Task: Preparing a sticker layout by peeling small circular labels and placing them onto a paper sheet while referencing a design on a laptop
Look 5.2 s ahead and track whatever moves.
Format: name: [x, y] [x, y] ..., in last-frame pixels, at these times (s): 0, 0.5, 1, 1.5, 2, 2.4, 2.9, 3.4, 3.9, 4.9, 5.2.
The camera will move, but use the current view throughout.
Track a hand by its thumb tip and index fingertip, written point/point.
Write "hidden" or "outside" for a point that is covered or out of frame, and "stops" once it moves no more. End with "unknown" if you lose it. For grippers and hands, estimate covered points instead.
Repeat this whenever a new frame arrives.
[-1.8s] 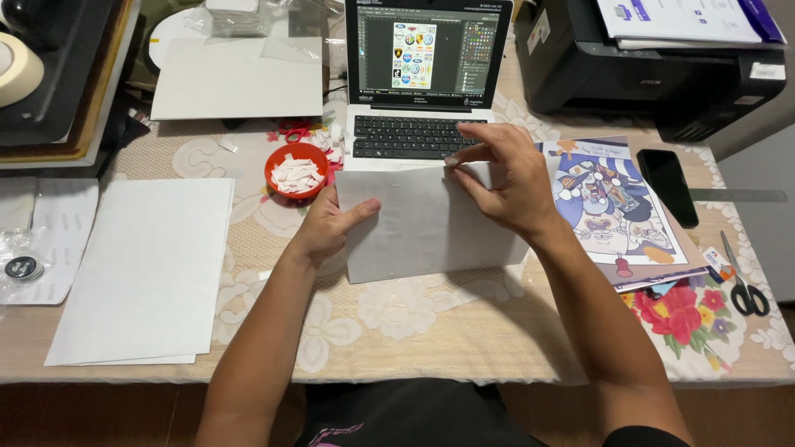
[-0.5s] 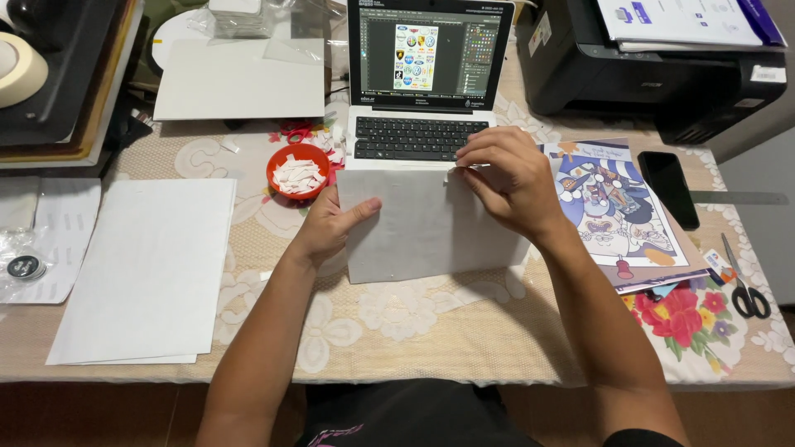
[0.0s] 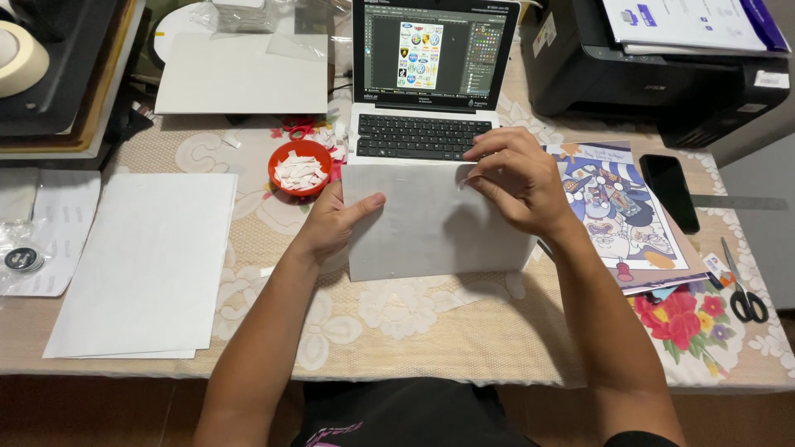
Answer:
white paper sheet: [437, 221] [441, 222] [441, 224] [441, 224] [441, 224] [443, 227] [447, 227] [446, 223] [449, 228] [447, 227] [450, 233]
small adhesive strip: [463, 181] [463, 167] [463, 164] [464, 171] [462, 160] hidden hidden hidden hidden hidden hidden
left hand: [382, 190]/[380, 189] [386, 195]/[383, 196] [387, 198]/[384, 199] [386, 200]/[386, 199] [388, 199]/[386, 198] [390, 201]/[390, 203] [388, 204]/[391, 207] [388, 200]/[390, 202] [392, 201]/[392, 204] [393, 205]/[392, 209] [391, 208]/[388, 213]
right hand: [467, 176]/[471, 176] [462, 171]/[469, 166] [458, 171]/[470, 165] [465, 175]/[479, 159] [467, 173]/[462, 169] [460, 183]/[467, 179] [461, 186]/[473, 198] [458, 180]/[469, 183] [430, 196]/[432, 177] [433, 187]/[430, 180] [463, 192]/[458, 174]

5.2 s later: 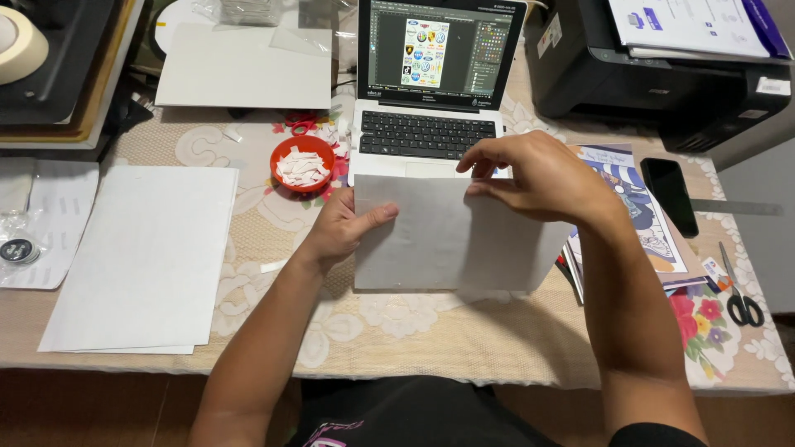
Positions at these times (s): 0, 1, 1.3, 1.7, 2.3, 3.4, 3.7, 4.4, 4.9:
white paper sheet: [455, 233] [448, 233] [446, 226] [444, 220] [432, 221] stops
left hand: [395, 207]/[392, 212] [395, 194]/[390, 190] [392, 192]/[389, 186] [374, 186]/[360, 176] [370, 201]/[345, 179] [307, 176]/[310, 168] [315, 147]/[315, 142] [359, 178]/[359, 176] [343, 190]/[344, 177]
right hand: [469, 192]/[464, 174] [469, 180]/[467, 149] [480, 177]/[476, 146] [515, 184]/[516, 152] [504, 168]/[512, 146] [506, 174]/[505, 165] [506, 173]/[505, 165] [451, 176]/[453, 167] [458, 183]/[458, 179]

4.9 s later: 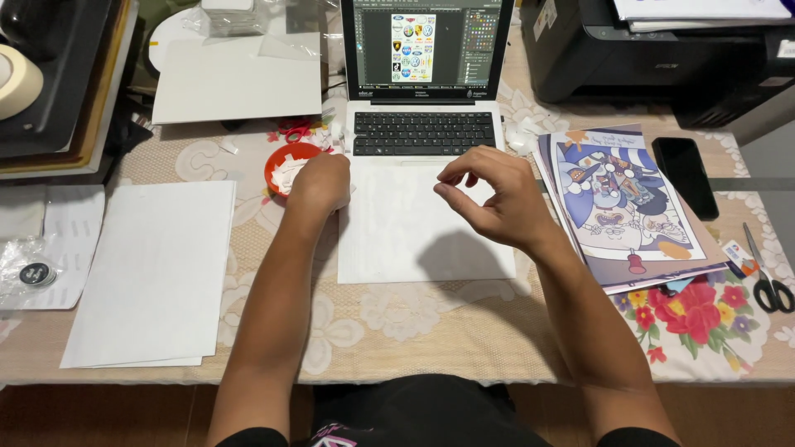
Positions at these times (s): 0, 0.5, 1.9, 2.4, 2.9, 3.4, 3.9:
small adhesive strip: hidden [416, 172] [459, 208] [455, 213] [444, 221] [412, 177] [255, 102]
white strip backing paper: hidden hidden hidden hidden hidden [449, 214] [356, 145]
left hand: [338, 193]/[339, 180] [405, 189]/[416, 162] [450, 212]/[461, 193] [441, 198]/[458, 201] [434, 209]/[446, 218] [389, 159]/[403, 169] [204, 92]/[229, 99]
right hand: [440, 183]/[440, 180] [443, 182]/[452, 160] [464, 190]/[463, 190] [461, 200]/[454, 209] [447, 215]/[450, 224] [453, 217]/[463, 229] [362, 140]/[359, 138]

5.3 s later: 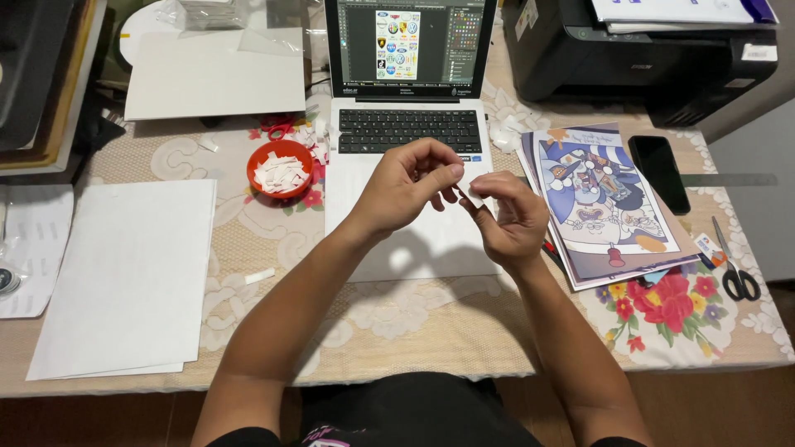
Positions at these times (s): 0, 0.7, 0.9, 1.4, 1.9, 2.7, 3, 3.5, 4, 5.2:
white paper sheet: [411, 220] [411, 220] [411, 218] [413, 206] [423, 204] [422, 206] [422, 208] [421, 210] stops
small adhesive strip: [470, 196] [491, 177] [491, 183] [501, 175] [507, 159] [503, 149] [502, 147] hidden hidden hidden
left hand: [458, 170]/[462, 167] [423, 178]/[409, 160] [372, 196]/[336, 178] [353, 190]/[313, 150] [351, 181]/[352, 163] [350, 185]/[353, 164] [349, 187]/[352, 165] [352, 188]/[352, 170] [354, 187]/[351, 175] [355, 193]/[355, 179]
right hand: [460, 200]/[473, 188] [492, 184]/[501, 167] [489, 196]/[493, 184] [496, 185]/[505, 172] [502, 181]/[513, 155] [495, 167]/[503, 144] [495, 167]/[502, 145] [498, 164]/[514, 123] [502, 162]/[509, 156] [507, 188]/[513, 194]

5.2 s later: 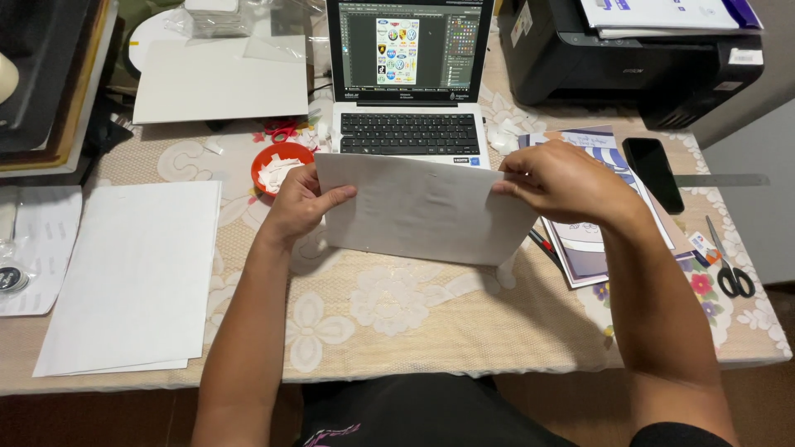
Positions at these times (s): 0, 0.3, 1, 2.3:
right hand: [502, 186]/[508, 192] [498, 187]/[506, 181] [502, 174]/[496, 154] [501, 171]/[502, 159]

